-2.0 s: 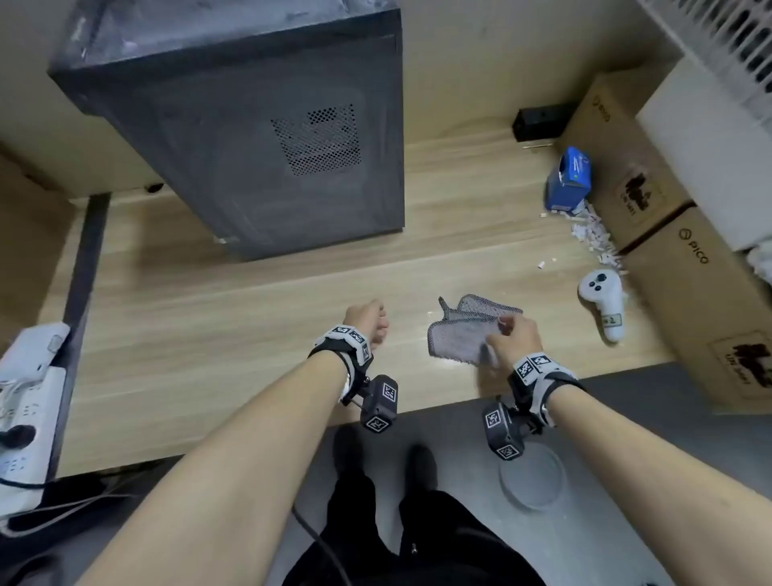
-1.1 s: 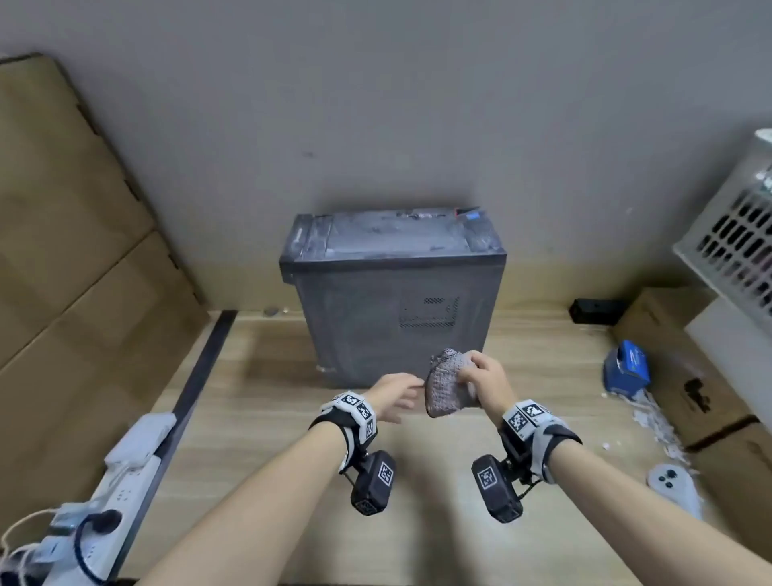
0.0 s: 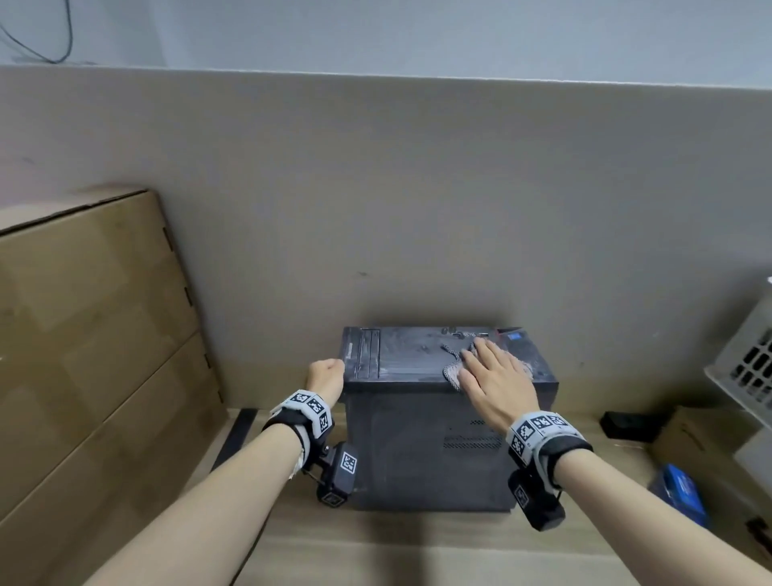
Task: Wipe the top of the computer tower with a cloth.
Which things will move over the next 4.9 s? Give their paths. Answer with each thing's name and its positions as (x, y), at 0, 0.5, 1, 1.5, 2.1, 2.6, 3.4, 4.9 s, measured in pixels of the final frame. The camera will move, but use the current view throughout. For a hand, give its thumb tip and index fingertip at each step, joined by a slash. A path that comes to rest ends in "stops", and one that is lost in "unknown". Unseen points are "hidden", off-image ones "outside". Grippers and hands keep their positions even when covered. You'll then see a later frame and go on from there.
gray cleaning cloth: (456, 373) (407, 363) (449, 374) (467, 370) (345, 380) (359, 357) (353, 378) (348, 366)
right hand: (464, 369)/(464, 350) (362, 384)/(367, 366) (459, 370)/(458, 349) (474, 368)/(474, 349) (348, 386)/(350, 354) (351, 378)/(357, 364) (371, 380)/(365, 392) (358, 383)/(350, 391)

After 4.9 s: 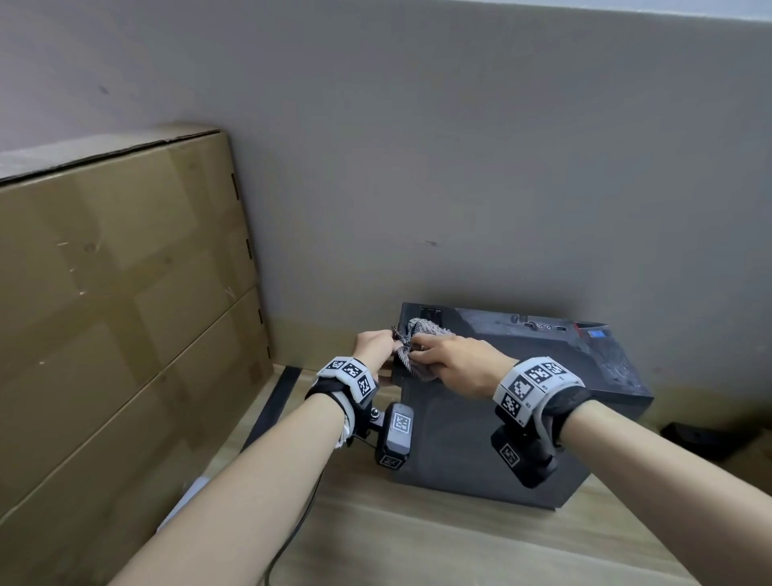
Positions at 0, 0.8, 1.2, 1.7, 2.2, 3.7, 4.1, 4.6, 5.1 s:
gray cleaning cloth: (416, 342) (413, 316) (410, 302) (438, 352) (430, 350) (435, 350) (444, 308) (534, 331) (526, 323)
left hand: (398, 351)/(411, 343) (392, 303)/(408, 331) (397, 312)/(403, 333) (415, 335)/(415, 340) (404, 349)/(408, 349) (414, 328)/(421, 307) (429, 334)/(422, 303) (451, 353)/(421, 311) (476, 355)/(439, 320)
right hand: (427, 362)/(416, 369) (423, 326)/(413, 319) (410, 317)/(409, 322) (453, 370)/(430, 366) (437, 368)/(431, 365) (447, 359)/(444, 349) (441, 323)/(441, 307) (540, 335)/(538, 331) (526, 341)/(528, 350)

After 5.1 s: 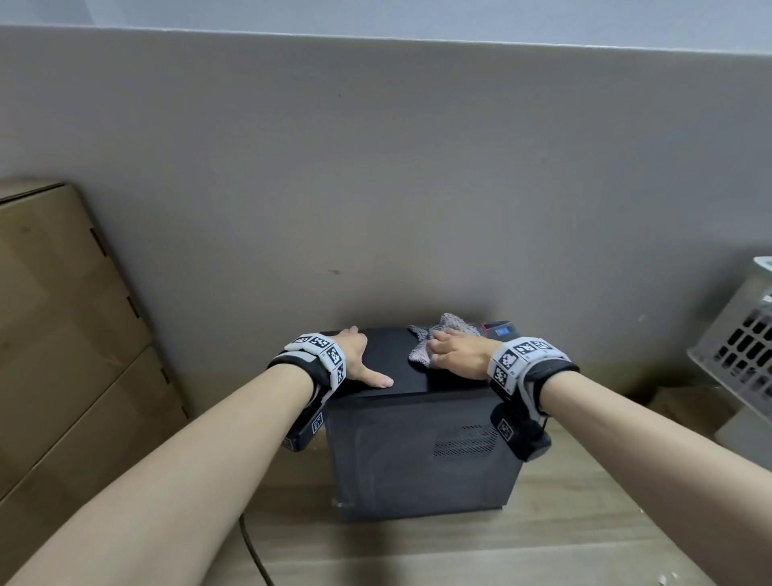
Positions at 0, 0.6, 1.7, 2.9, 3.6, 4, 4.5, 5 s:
gray cleaning cloth: (434, 338) (440, 329) (501, 382) (495, 346) (534, 358) (531, 356) (521, 349) (516, 343)
left hand: (390, 381)/(353, 349) (389, 382)/(357, 350) (400, 383)/(372, 345) (492, 384)/(460, 329) (502, 401)/(462, 352) (492, 393)/(462, 341) (491, 392)/(462, 339) (490, 395)/(467, 333)
right hand: (436, 357)/(441, 364) (442, 342)/(443, 327) (524, 408)/(505, 403) (507, 349)/(504, 348) (547, 329)/(552, 338) (527, 346)/(540, 351) (529, 348)/(514, 353) (516, 339)/(511, 342)

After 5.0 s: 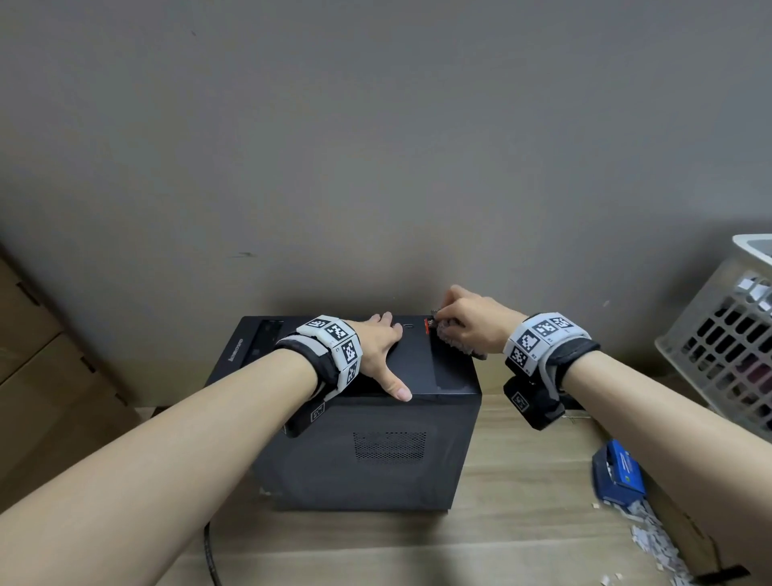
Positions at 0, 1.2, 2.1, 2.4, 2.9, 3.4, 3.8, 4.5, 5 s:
gray cleaning cloth: (449, 336) (447, 357) (439, 334) (462, 325) (457, 329) (486, 378) (434, 327) (445, 329) (469, 317)
left hand: (405, 397)/(395, 324) (407, 395)/(388, 333) (406, 393)/(394, 325) (409, 387)/(397, 320) (413, 381)/(393, 324) (416, 399)/(388, 341) (411, 394)/(389, 336) (411, 387)/(397, 322) (410, 386)/(397, 319)
right hand: (447, 331)/(444, 334) (461, 363)/(465, 367) (448, 342)/(431, 327) (471, 325)/(481, 324) (466, 327)/(456, 322) (476, 352)/(469, 354) (446, 331)/(469, 339) (441, 335)/(458, 332) (460, 293)/(479, 311)

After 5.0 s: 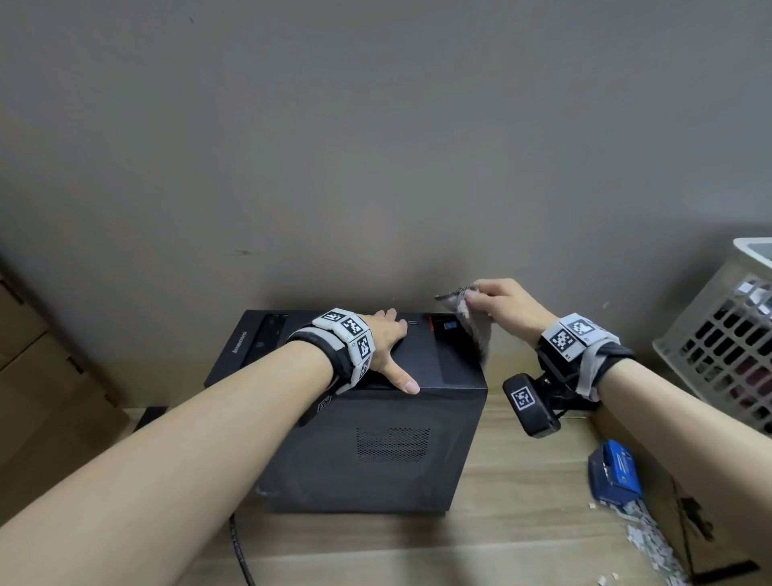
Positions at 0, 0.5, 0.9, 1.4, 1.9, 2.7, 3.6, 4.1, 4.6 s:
gray cleaning cloth: (472, 319) (441, 332) (448, 324) (444, 323) (452, 342) (470, 381) (375, 385) (387, 392) (476, 399)
left hand: (412, 389)/(398, 320) (412, 392)/(397, 325) (414, 386)/(396, 326) (411, 389)/(399, 322) (413, 388)/(400, 322) (416, 388)/(395, 327) (250, 347)/(239, 350) (214, 377)/(205, 403) (241, 361)/(229, 386)
right hand: (463, 294)/(482, 313) (444, 331)/(439, 323) (462, 326)/(438, 311) (456, 327)/(437, 321) (463, 333)/(441, 348) (463, 373)/(461, 383) (392, 331)/(383, 326) (409, 379)/(399, 363) (460, 381)/(479, 405)

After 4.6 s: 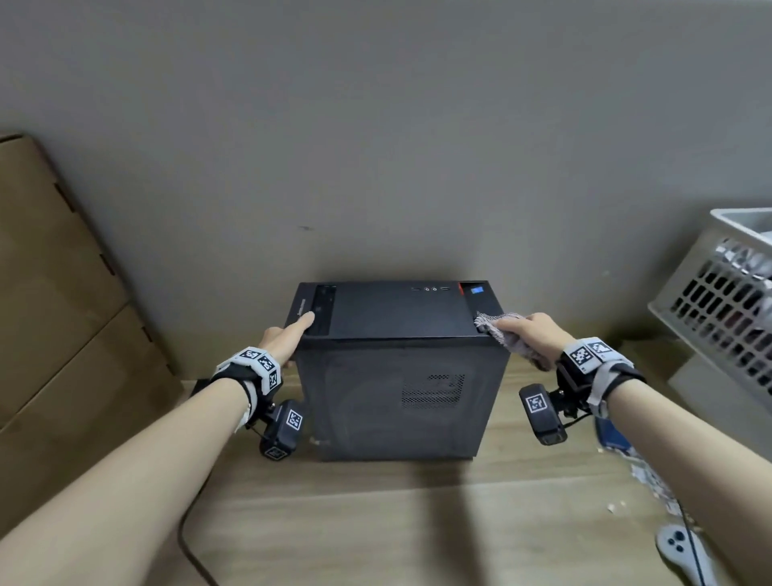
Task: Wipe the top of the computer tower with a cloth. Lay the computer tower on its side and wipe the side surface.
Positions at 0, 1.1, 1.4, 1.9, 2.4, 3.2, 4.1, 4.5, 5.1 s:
gray cleaning cloth: (509, 336) (494, 338) (495, 353) (516, 359) (480, 346) (484, 365) (429, 508) (413, 502) (416, 476)
black computer tower: (398, 371) (381, 391) (376, 423) (404, 463) (408, 466) (405, 471) (405, 442) stops
left hand: (313, 312)/(296, 339) (287, 347)/(274, 378) (267, 359)/(255, 393) (306, 339)/(295, 368) (326, 339)/(320, 350) (324, 350)/(326, 372) (416, 503)/(413, 476) (410, 497)/(407, 469) (401, 440)/(412, 387)
right hand: (495, 324)/(512, 339) (478, 323)/(496, 327) (481, 344)/(498, 346) (502, 339)/(514, 350) (469, 335)/(473, 347) (473, 348)/(480, 360) (427, 481)/(424, 489) (424, 487)/(422, 478) (469, 504)/(449, 457)

